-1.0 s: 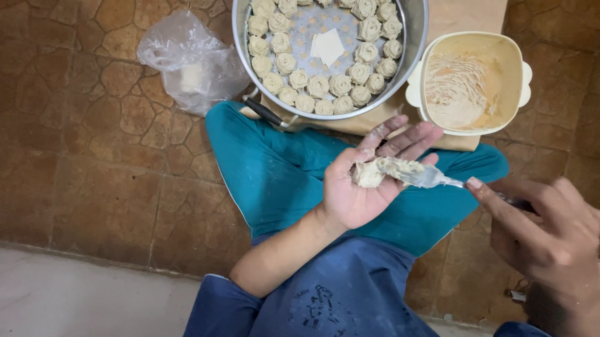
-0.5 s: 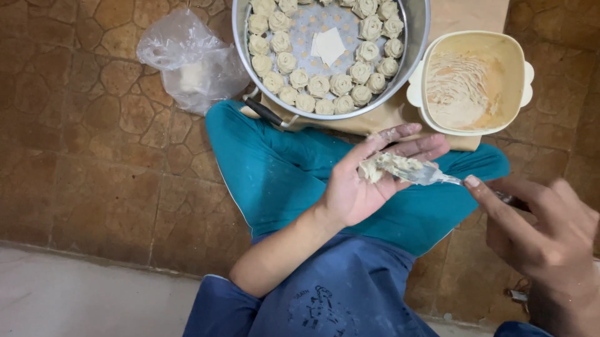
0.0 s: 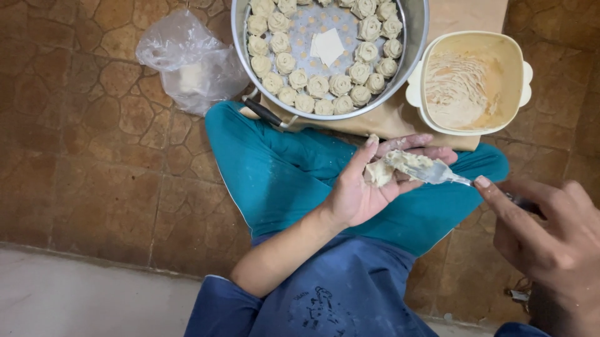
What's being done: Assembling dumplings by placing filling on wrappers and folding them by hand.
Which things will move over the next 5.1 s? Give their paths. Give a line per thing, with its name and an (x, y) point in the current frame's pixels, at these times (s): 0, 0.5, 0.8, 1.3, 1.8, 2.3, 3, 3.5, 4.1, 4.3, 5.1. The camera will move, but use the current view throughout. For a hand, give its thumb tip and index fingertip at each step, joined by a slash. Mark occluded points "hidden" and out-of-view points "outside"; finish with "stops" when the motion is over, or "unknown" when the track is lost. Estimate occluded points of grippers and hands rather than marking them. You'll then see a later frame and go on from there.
metal fork with dark handle: (461, 181) (454, 180) (452, 181) (462, 178) (454, 177) (457, 175) (462, 179) (448, 177) (454, 185) (456, 188) (457, 189)
pale round dumpling: (378, 173) (374, 170) (374, 168) (377, 166) (372, 162) (370, 162) stops
left hand: (371, 136)/(426, 143) (368, 139)/(419, 128) (368, 138)/(420, 121) (376, 134)/(416, 125) (366, 131)/(410, 120) (371, 135)/(401, 119) (362, 135)/(398, 117) (365, 130)/(400, 117) (365, 128)/(396, 109) (362, 128)/(394, 110) (363, 128)/(394, 116)
right hand: (514, 201)/(480, 182) (508, 205)/(473, 181) (508, 207)/(472, 180) (512, 205)/(477, 179) (509, 201)/(474, 178) (508, 200)/(473, 176) (512, 200)/(475, 177) (505, 200)/(467, 179) (503, 206)/(471, 185) (505, 212)/(470, 187) (510, 211)/(475, 192)

